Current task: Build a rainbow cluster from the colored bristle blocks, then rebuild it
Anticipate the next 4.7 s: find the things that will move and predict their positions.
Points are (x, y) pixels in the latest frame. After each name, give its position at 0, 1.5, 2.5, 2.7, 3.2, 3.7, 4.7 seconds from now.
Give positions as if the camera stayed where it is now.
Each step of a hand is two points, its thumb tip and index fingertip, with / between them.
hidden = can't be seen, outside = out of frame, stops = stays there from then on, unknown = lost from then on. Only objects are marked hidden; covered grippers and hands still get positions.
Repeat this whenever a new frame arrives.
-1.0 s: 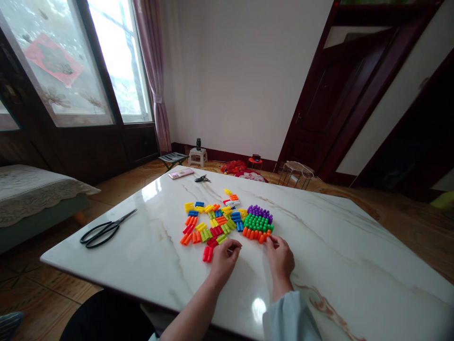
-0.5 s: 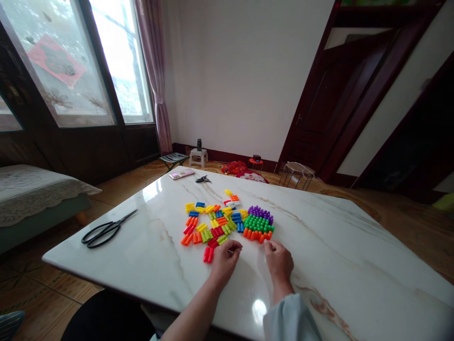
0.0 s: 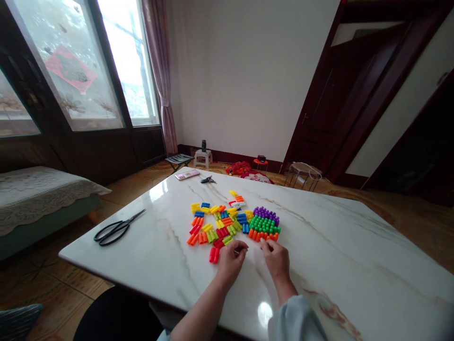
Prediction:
orange bristle block: (227, 222) (231, 223) (251, 238) (253, 239) stops
left hand: (244, 250)/(248, 249) (228, 225)/(231, 226) (243, 248)/(251, 245) (244, 250)/(254, 244) (246, 251)/(257, 247) (248, 251)/(257, 251) (199, 244)/(204, 235)
right hand: (261, 239)/(261, 250) (245, 241)/(247, 250) (255, 244)/(252, 236) (257, 244)/(256, 235) (256, 247)/(253, 249) (255, 249)/(252, 245) (254, 249)/(252, 245)

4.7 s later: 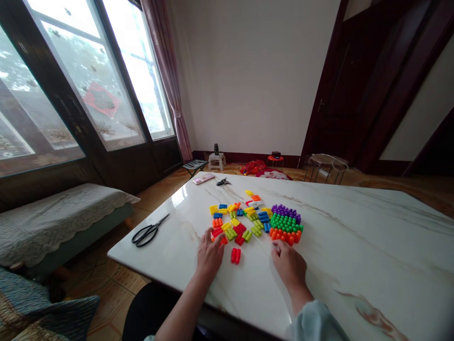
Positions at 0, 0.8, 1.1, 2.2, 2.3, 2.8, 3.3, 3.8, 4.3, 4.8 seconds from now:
orange bristle block: (223, 240) (230, 226) (262, 240) (288, 242) (285, 240) stops
orange bristle block: (214, 237) (226, 229) (256, 246) (258, 250) (259, 249) (259, 248) (262, 248) (266, 249) (284, 246) (300, 243)
left hand: (221, 245)/(224, 236) (230, 229)/(233, 225) (265, 246)/(265, 241) (268, 248)/(268, 245) (268, 247)/(267, 245) (264, 241)/(267, 241) (266, 245)/(270, 235) (267, 250)/(273, 243) (269, 247)/(273, 241) (267, 243)/(270, 240)
right hand: (276, 249)/(273, 245) (275, 246)/(273, 247) (273, 242)/(269, 243) (296, 246)/(297, 242) (295, 247)/(297, 248) (288, 245)/(288, 247) (264, 257)/(262, 249) (273, 253)/(268, 250) (267, 253)/(265, 252) (305, 249)/(302, 239)

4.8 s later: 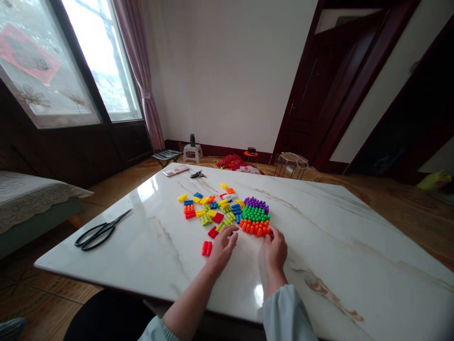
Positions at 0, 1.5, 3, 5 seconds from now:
orange bristle block: (230, 190) (230, 190) (230, 190) (241, 231)
red bristle block: (207, 248) (207, 247) (203, 232) (203, 232)
left hand: (237, 233)/(240, 230) (211, 247)/(209, 238) (216, 188)/(223, 187) (238, 238)/(238, 238)
right hand: (270, 236)/(268, 227) (238, 241)/(236, 245) (239, 240)/(235, 244) (240, 239)/(240, 234)

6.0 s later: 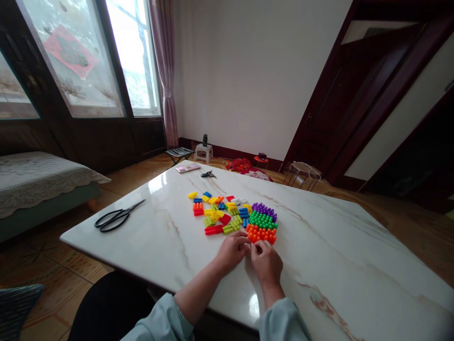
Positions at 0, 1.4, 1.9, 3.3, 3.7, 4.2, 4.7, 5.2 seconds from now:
yellow bristle block: hidden hidden hidden (237, 243) (244, 238) (249, 240) stops
left hand: (245, 247)/(255, 245) (244, 246)/(253, 239) (231, 230)/(238, 219) (238, 231)/(243, 229) (243, 233)/(246, 239) (242, 244)/(247, 244) (241, 246)/(247, 244) (222, 223)/(216, 206)
right hand: (254, 244)/(255, 250) (256, 243)/(257, 245) (255, 243)/(254, 249) (242, 250)/(237, 240) (249, 242)/(247, 240) (256, 241)/(255, 237) stops

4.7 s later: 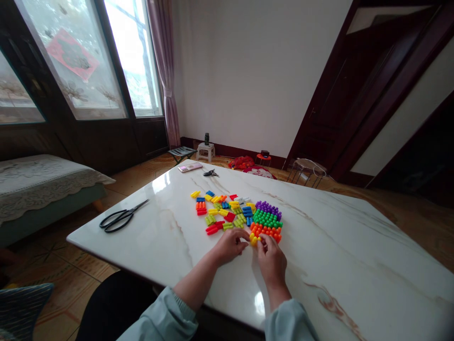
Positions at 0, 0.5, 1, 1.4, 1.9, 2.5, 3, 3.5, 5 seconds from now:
yellow bristle block: (213, 211) (213, 211) (213, 211) (215, 215) (217, 216) (251, 240) (250, 243) (271, 241) (260, 243)
left hand: (245, 245)/(252, 243) (225, 222)/(219, 205) (225, 220)/(218, 210) (223, 219)/(220, 212) (214, 215)/(220, 213) (253, 242)/(249, 241) (253, 243)/(249, 241) (244, 239)/(247, 237) (221, 223)/(230, 209)
right hand: (262, 241)/(260, 236) (261, 242)/(260, 236) (260, 243)/(259, 237) (259, 243)/(258, 237) (260, 241)/(258, 237) (253, 244)/(252, 232) (249, 245)/(252, 239) (277, 243)/(277, 239) (267, 241)/(265, 241)

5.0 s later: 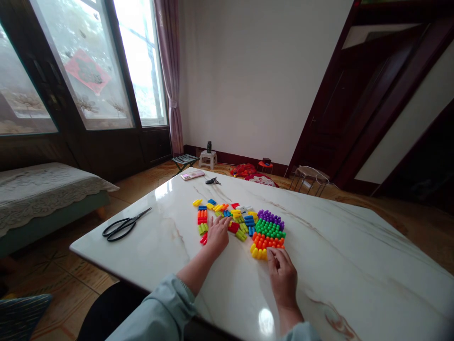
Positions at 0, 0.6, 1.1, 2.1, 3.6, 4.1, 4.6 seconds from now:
yellow bristle block: (226, 223) (225, 222) (244, 252) (240, 246) (280, 258) (277, 257) (275, 255)
red bristle block: (233, 227) (232, 219) (255, 255) (223, 226) stops
left hand: (222, 232)/(232, 218) (225, 225)/(228, 215) (250, 259)/(250, 248) (245, 244)/(246, 244) (249, 257)/(253, 258) (249, 262)/(256, 258) (249, 263)/(256, 258)
right hand: (270, 252)/(267, 253) (267, 253)/(264, 253) (261, 259)/(260, 246) (248, 232)/(248, 226) (279, 252)/(284, 252) (278, 260)/(283, 252) (276, 260)/(281, 250)

